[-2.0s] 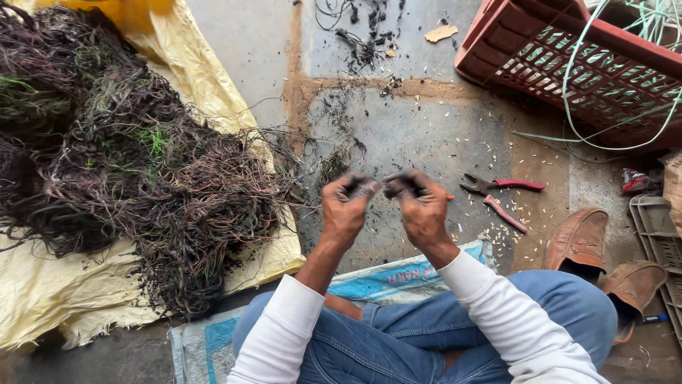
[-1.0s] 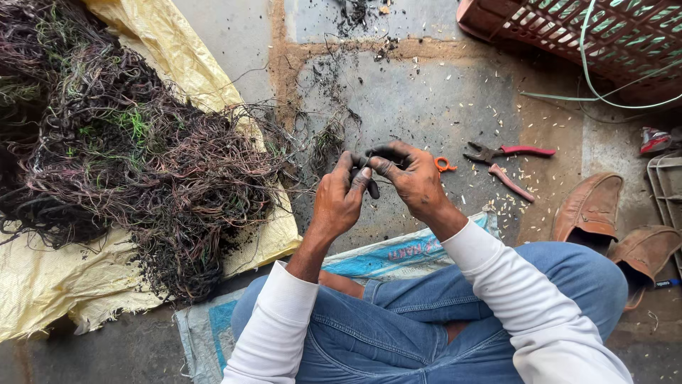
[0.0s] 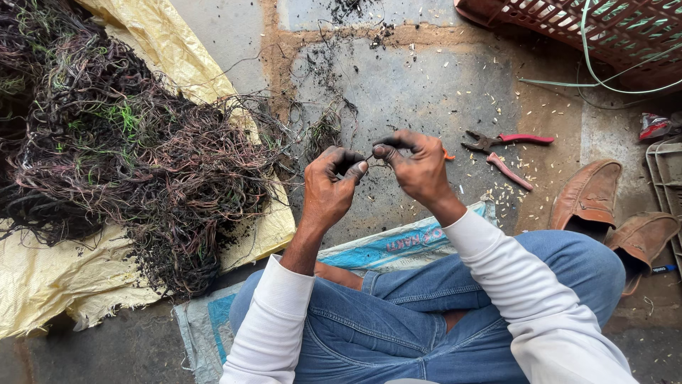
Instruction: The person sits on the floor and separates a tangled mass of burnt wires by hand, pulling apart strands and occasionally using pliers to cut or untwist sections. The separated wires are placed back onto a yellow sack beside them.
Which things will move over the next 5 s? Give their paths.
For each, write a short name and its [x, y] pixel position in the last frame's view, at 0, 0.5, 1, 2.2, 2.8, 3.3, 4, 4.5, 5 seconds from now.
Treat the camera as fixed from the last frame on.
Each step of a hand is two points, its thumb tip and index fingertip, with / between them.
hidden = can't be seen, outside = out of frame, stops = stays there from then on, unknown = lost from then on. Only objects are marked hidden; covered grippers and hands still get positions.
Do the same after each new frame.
large tangled mass of burnt wires: [117, 134] [117, 134] [117, 134] [75, 149] [52, 167] [41, 184] [45, 182] [46, 175] [41, 166]
left hand: [363, 166]/[360, 162] [364, 166]/[362, 162] [367, 168]/[354, 153] [183, 171]/[184, 158] [191, 186]/[196, 190] [247, 240]/[244, 226] [252, 237]/[253, 226] [256, 242]/[257, 231] [246, 247]/[246, 234]
right hand: [377, 151]/[377, 148] [379, 150]/[376, 149] [377, 160]/[374, 157] [263, 195]/[257, 156] [268, 195]/[270, 187] [281, 222]/[271, 216] [219, 161]/[221, 151] [197, 87]/[202, 98] [184, 13]/[185, 18]

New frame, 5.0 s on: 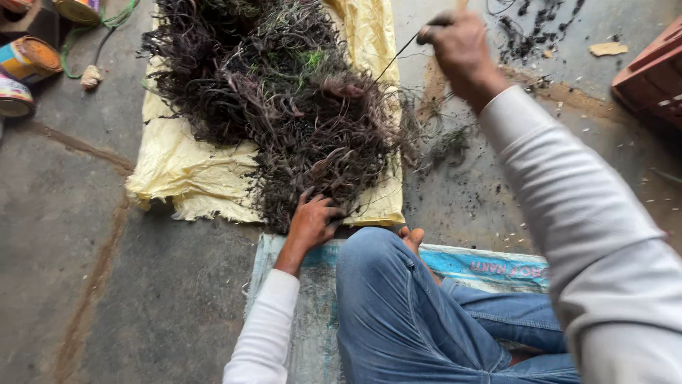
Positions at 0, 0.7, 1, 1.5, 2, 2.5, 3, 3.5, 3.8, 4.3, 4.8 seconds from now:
large tangled mass of burnt wires: [275, 91] [287, 98] [280, 91] [276, 77] [270, 72] [290, 76] [303, 64] [300, 69] [301, 65] [295, 69] [303, 64]
left hand: [337, 227]/[342, 216] [339, 230]/[336, 216] [337, 212]/[335, 205] [360, 190]/[333, 143] [358, 186]/[328, 146] [342, 190]/[327, 151] [376, 146]/[355, 120] [418, 129]/[417, 130] [425, 131]/[421, 131] [429, 137]/[423, 138] [428, 129]/[428, 111]
right hand: [424, 32]/[417, 36] [458, 109]/[466, 113] [455, 147]/[460, 154] [352, 100]/[346, 76] [414, 54]/[405, 52] [456, 111]/[454, 118] [470, 113]/[465, 110] [442, 162]/[448, 148] [447, 135]/[442, 124] [449, 132]/[446, 128] [457, 117]/[456, 109]

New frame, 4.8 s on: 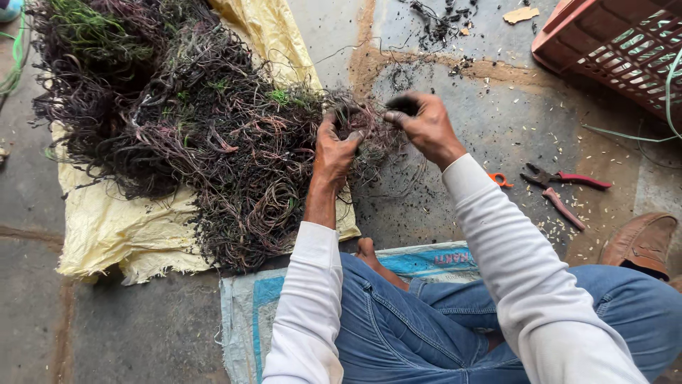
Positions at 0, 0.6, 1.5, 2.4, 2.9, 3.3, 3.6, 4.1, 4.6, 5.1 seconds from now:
large tangled mass of burnt wires: [186, 115] [195, 118] [181, 117] [182, 117] [199, 121] [186, 120] [174, 119] [174, 134] [186, 130] [178, 122]
small dark greenish wire clump: hidden [382, 146] [437, 120] [452, 129] [425, 107] stops
reddish copper wire clump: hidden hidden hidden hidden hidden hidden hidden [343, 128] [339, 145] [352, 139]
left hand: [361, 136]/[357, 116] [355, 125]/[324, 96] [307, 122]/[295, 114] [243, 142]/[239, 146] [248, 151]/[238, 149] [283, 149]/[260, 129] [425, 166]/[387, 149] [296, 157]/[291, 154] [292, 171]/[247, 134] [238, 168]/[222, 145]
right hand: [387, 118]/[384, 108] [378, 108]/[379, 106] [449, 116]/[444, 104] [472, 126]/[467, 118] [497, 109]/[484, 96] [426, 83]/[421, 78] [326, 137]/[342, 107] [342, 101]/[361, 108] [365, 130]/[359, 129] [371, 135]/[378, 133]

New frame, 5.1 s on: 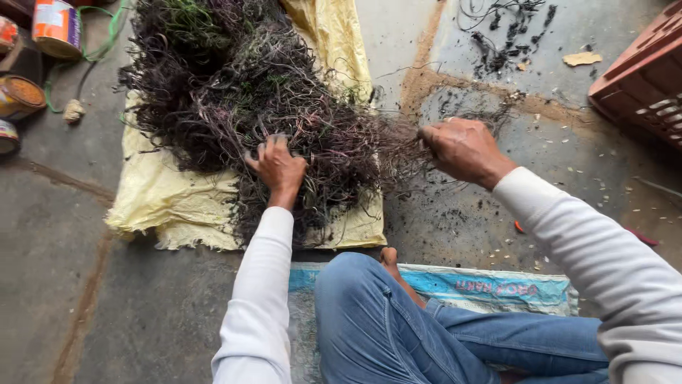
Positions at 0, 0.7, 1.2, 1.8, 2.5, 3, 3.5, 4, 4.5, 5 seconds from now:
large tangled mass of burnt wires: [254, 105] [250, 112] [252, 117] [246, 111] [251, 120] [245, 125] [242, 130] [245, 129] [246, 126] [255, 121]
reddish copper wire clump: [403, 147] [415, 154] [404, 163] [425, 181] [400, 162] [406, 191] [431, 188] [430, 190] [433, 172] [469, 156]
left hand: [291, 157]/[282, 134] [253, 148]/[254, 127] [303, 178]/[285, 143] [351, 143]/[363, 133] [273, 153]/[283, 151] [243, 163]/[245, 154] [277, 172]/[283, 164] [294, 176]/[307, 155] [332, 177]/[346, 157] [367, 137]/[366, 125]
right hand: [424, 143]/[432, 142] [448, 151]/[439, 145] [428, 168]/[438, 136] [365, 171]/[362, 166] [406, 152]/[410, 148] [441, 176]/[436, 172] [460, 192]/[458, 174] [440, 175]/[431, 162] [434, 143]/[425, 142] [515, 126]/[511, 121]

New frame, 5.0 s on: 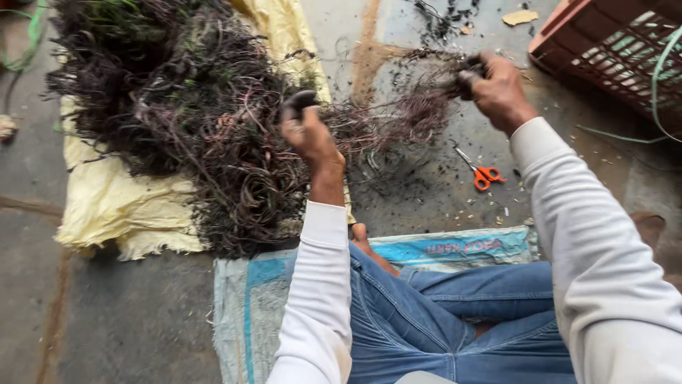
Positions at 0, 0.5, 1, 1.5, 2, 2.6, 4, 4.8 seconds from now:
large tangled mass of burnt wires: [197, 105] [201, 126] stops
reddish copper wire clump: [421, 112] [425, 134] [434, 153] [411, 141] stops
charred twisted wire strand: [442, 59] [459, 86] [528, 128] [527, 128] [497, 141] [490, 140] [508, 153] [499, 153]
left hand: [313, 107]/[309, 93] [416, 128]/[411, 107] [444, 147]/[444, 115] [475, 161]/[472, 141] [478, 157]/[474, 128] [477, 158]/[468, 143] [498, 162]/[496, 159] [492, 162]/[478, 162]
right hand: [461, 74]/[457, 70] [449, 115]/[441, 112] [512, 133]/[514, 131] [507, 137]/[507, 132] [508, 138]/[502, 129] [505, 139]/[502, 133] [516, 142]/[520, 141] [508, 140]/[514, 128]

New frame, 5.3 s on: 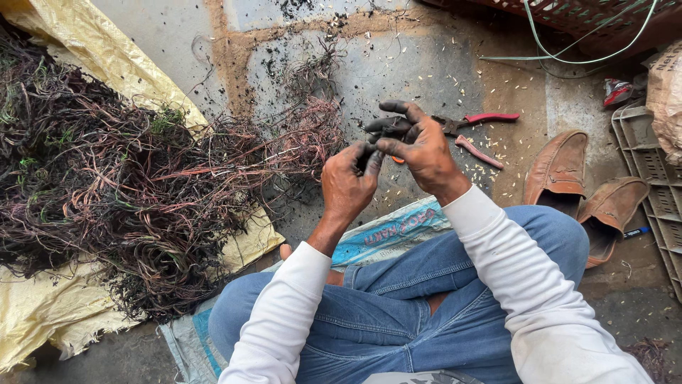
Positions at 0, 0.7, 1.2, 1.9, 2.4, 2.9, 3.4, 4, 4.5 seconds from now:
left hand: [383, 152]/[375, 153] [383, 158]/[376, 159] [385, 159]/[376, 161] [383, 166]/[374, 167] [382, 170]/[372, 169] [380, 168]/[372, 168] [383, 167]/[376, 165] [379, 165]/[375, 162] [379, 165]/[369, 164]
right hand: [383, 140]/[384, 111] [408, 113]/[392, 114] [389, 138]/[388, 120] [395, 132]/[384, 116] [394, 132]/[395, 116] [408, 115]/[398, 104] [395, 126]/[389, 127] [405, 118]/[393, 132] [397, 128]/[383, 134]

